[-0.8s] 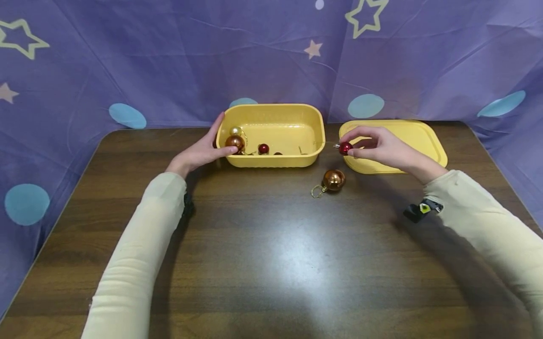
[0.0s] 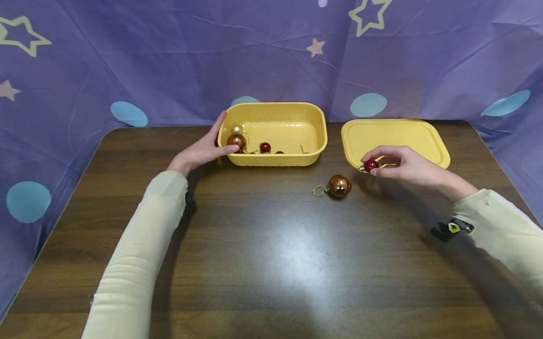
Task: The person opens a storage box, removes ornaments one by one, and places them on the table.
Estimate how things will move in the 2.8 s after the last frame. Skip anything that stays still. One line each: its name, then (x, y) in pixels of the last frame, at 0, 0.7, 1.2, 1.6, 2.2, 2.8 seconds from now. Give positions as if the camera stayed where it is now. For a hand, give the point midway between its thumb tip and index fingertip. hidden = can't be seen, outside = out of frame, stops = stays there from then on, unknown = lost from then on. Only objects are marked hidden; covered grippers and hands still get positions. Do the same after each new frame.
small shiny red ornament: (371, 166) (353, 179) (345, 177) stops
right hand: (361, 168) (345, 181) (338, 175) (339, 170) (338, 145) (309, 133)

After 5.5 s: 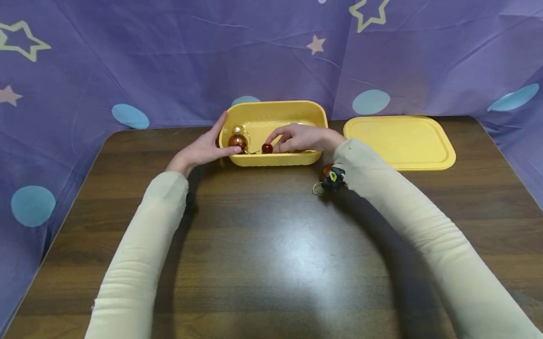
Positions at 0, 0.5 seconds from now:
right hand: (266, 148) (279, 137)

